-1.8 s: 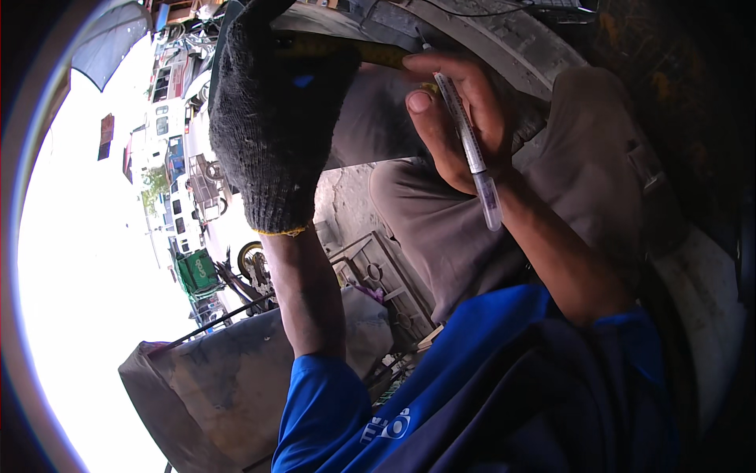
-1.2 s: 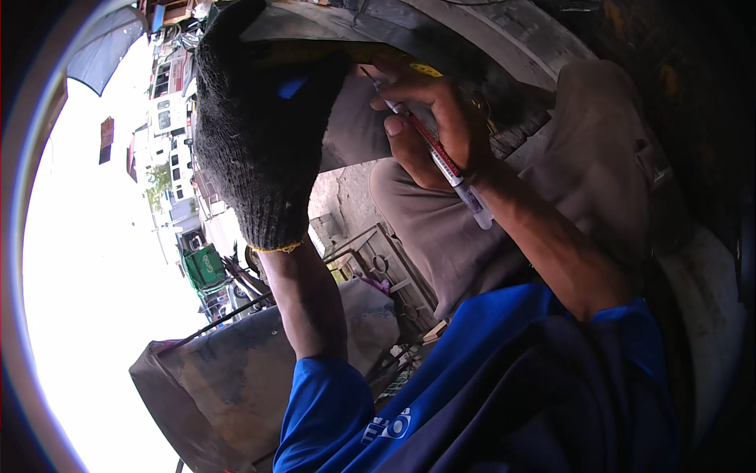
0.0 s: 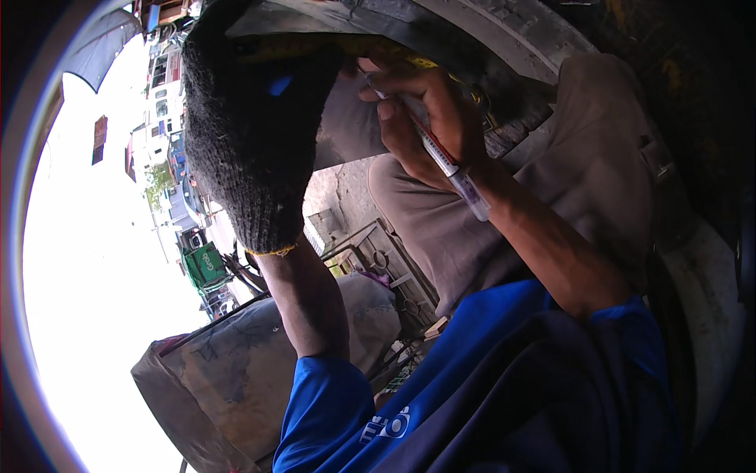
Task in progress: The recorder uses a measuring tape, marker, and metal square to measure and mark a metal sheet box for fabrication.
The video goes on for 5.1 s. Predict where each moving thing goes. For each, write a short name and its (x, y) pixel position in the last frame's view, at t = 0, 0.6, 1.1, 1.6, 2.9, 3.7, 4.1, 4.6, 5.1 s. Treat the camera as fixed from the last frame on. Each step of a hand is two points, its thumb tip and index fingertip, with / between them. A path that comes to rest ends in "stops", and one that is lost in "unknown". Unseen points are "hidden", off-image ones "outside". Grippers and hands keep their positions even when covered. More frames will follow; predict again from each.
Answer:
folded sheet metal box: (345, 112) (345, 112) (345, 112) (345, 112) (294, 113) (277, 44) (352, 26) (383, 58) (385, 67)
yellow and black tape measure: (354, 47) (357, 58) hidden hidden (490, 73) (598, 102) (627, 132) (585, 143) (544, 78)
white marker pen: (431, 144) (460, 143) (441, 99) (444, 98) (520, 128) (645, 149) (684, 169) (646, 162) (590, 63)
left hand: (337, 48)/(245, 1) (300, 19)/outside (328, 45)/outside (325, 41)/(240, 1) (290, 115)/(286, 103) (175, 98)/(195, 79) (239, 102)/(267, 86) (304, 116)/(323, 102) (320, 122)/(338, 108)
right hand: (382, 105)/(383, 78) (391, 95)/(394, 76) (363, 56)/(386, 48) (370, 56)/(390, 52) (489, 80)/(492, 79) (600, 59)/(576, 53) (639, 70)/(616, 62) (564, 88)/(562, 78) (497, 34)/(508, 19)

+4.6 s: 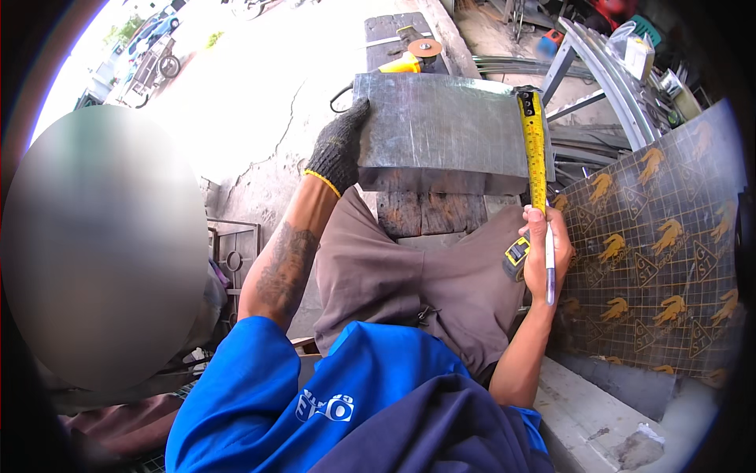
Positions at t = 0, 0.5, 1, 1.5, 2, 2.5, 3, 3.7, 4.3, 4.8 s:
folded sheet metal box: (449, 130) (439, 134) (433, 128) stops
yellow and black tape measure: (522, 242) (524, 205) (426, 144) (427, 147) (404, 152) (414, 162) (415, 159) (416, 169) (416, 177) (417, 178)
white marker pen: (549, 263) (551, 211) (501, 161) (496, 169) (501, 171) (531, 162) (528, 165) (486, 152) (469, 173) (469, 174)
left hand: (368, 104)/(377, 110) (359, 117)/(369, 121) (343, 145)/(349, 137) (356, 147)/(350, 133) (474, 181)/(476, 153) (502, 165)/(505, 144) (506, 167)/(508, 154) unknown
right hand: (535, 213)/(528, 212) (524, 175)/(530, 174) (459, 146)/(463, 140) (462, 151)/(480, 145) (489, 155)/(480, 142) (519, 172)/(509, 130) (519, 178)/(507, 131) (456, 142)/(451, 130) (435, 167)/(432, 160) (435, 167)/(432, 160)

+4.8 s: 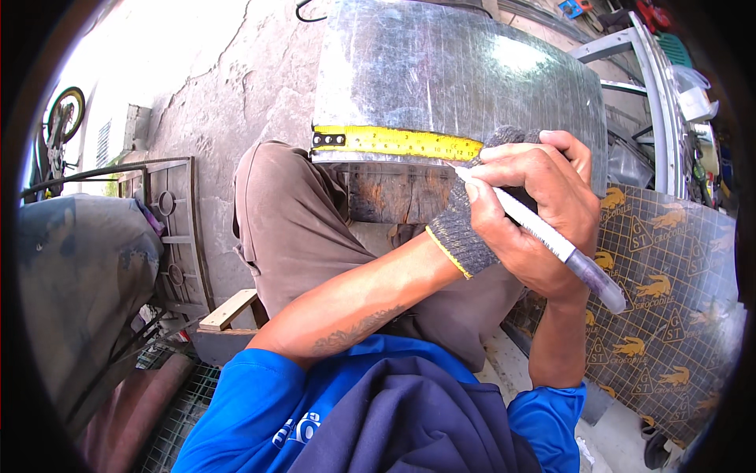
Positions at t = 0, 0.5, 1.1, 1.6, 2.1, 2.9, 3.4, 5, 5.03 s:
yellow and black tape measure: (416, 143) (416, 143) (414, 141) (438, 145) (543, 270) (595, 139) (578, 119) (583, 126) (583, 126)
white marker pen: (541, 234) (540, 233) (590, 229) (511, 233) (541, 287) (599, 146) (611, 175) (471, 306) (467, 303)
flat metal ruler: hidden hidden hidden outside outside outside outside (401, 152) (401, 154)
left hand: (532, 212)/(535, 194) (529, 222)/(534, 202) (529, 210)/(537, 186) (529, 199)/(560, 172) (512, 206)/(552, 193) (410, 55)/(405, 35) outside (405, 260)/(400, 242) (399, 272)/(401, 243)
right hand: (482, 185)/(487, 178) (480, 188)/(484, 178) (562, 196)/(554, 163) (486, 217)/(527, 218) (507, 252)/(562, 259) (576, 124)/(605, 124) (585, 136)/(613, 150) (445, 278)/(464, 258) (438, 279)/(457, 256)

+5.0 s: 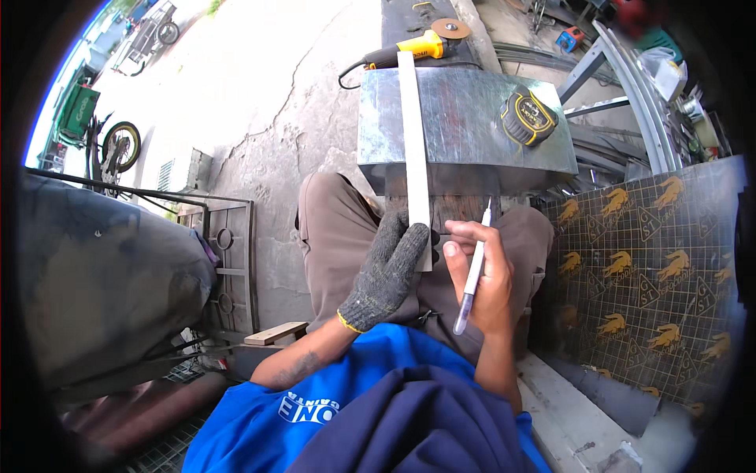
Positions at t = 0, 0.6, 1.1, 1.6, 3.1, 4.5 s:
white marker pen: (475, 267) (450, 269) (456, 268) (460, 272) (462, 271) (498, 84)
flat metal ruler: (413, 160) (417, 164) (425, 165) (426, 172) (430, 174) (429, 168)
left hand: (422, 253)/(422, 229) (402, 132)/(407, 92) (411, 134)/(421, 92) (418, 141)/(404, 109) (419, 136)/(412, 98) (419, 135)/(412, 103)
right hand: (449, 247)/(462, 229) (425, 244)/(438, 228) (429, 242)/(439, 227) (432, 243)/(442, 227) (435, 244)/(442, 229) (464, 76)/(466, 73)

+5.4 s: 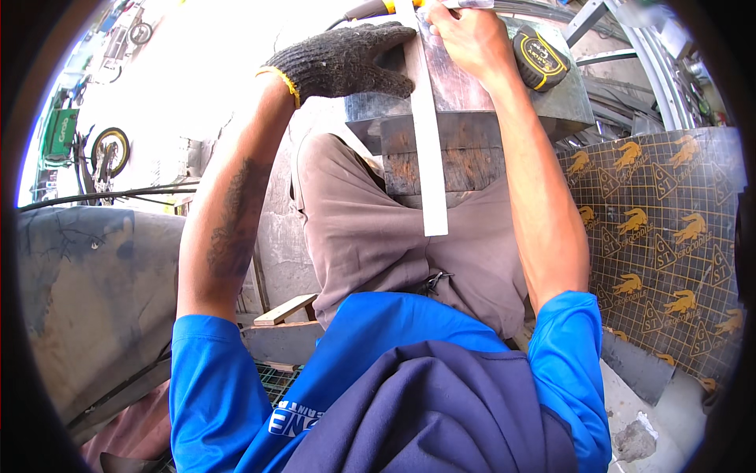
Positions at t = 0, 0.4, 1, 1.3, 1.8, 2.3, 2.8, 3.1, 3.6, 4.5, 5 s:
folded sheet metal box: (464, 76) (464, 76) (464, 76) (464, 76) (464, 76) (464, 76) (456, 76) (464, 76) (463, 84) (454, 82) (447, 73)
white marker pen: (461, 4) (466, 7) (487, 40) (498, 72) (510, 119) (461, 181) (519, 228) (594, 163) (626, 226) (683, 94) (545, 62)
flat metal ruler: (425, 121) (425, 121) (426, 123) (425, 125) (425, 125) (428, 117) (461, 118) (551, 44) (646, 147) hidden hidden
left hand: (412, 87)/(405, 44) (412, 87)/(393, 56) (412, 87)/(399, 54) (412, 85)/(406, 45) (409, 86)/(396, 51) (406, 91)/(401, 30) (383, 131)/(382, 133) (386, 134)/(386, 129) (365, 135)/(367, 135) (359, 144)/(364, 150) (374, 136)/(380, 138)
right hand: (435, 1)/(442, 4) (438, 4)/(449, 4) (448, 41)/(449, 42) (460, 72)/(457, 72) (475, 117)/(466, 108) (422, 183)/(452, 159) (481, 228)/(512, 215) (550, 145)/(583, 143) (616, 199)/(628, 204) (661, 85)/(673, 87) (503, 76)/(538, 49)

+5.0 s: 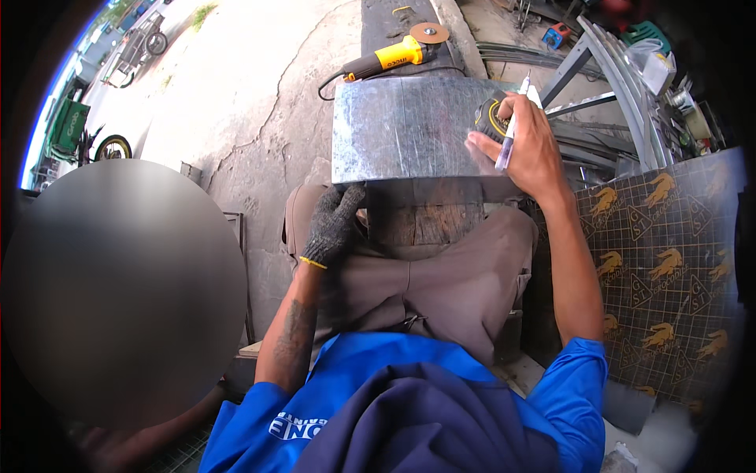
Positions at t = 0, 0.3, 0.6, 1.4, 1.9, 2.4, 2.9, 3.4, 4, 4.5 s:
folded sheet metal box: (425, 136) (438, 137) (437, 144) (437, 180) (434, 144) (410, 134) (381, 183) stops
yellow and black tape measure: (496, 117) (573, 161) (578, 173) (582, 106) (557, 85) (478, 114) (438, 143) (426, 156) (483, 163) (489, 165)
white marker pen: (513, 124) (596, 183) hidden hidden (587, 95) (505, 114) (462, 134) (462, 141) (515, 170) (515, 175)
left hand: (357, 192)/(363, 194) (357, 186)/(362, 186) (354, 167)/(362, 168) (332, 124)/(336, 131) (349, 102)/(345, 98) (348, 91)/(347, 86) (400, 98)/(402, 80) (407, 136)/(409, 120) (330, 141)/(332, 139) (391, 132)/(391, 120)
right hand: (474, 140)/(507, 113) (577, 148)/(584, 153) (607, 165)/(587, 150) (609, 88)/(590, 84) (561, 62)/(565, 74) (469, 133)/(493, 102) (418, 159)/(448, 122) (405, 172)/(442, 123) (473, 173)/(499, 144) (480, 175)/(502, 146)

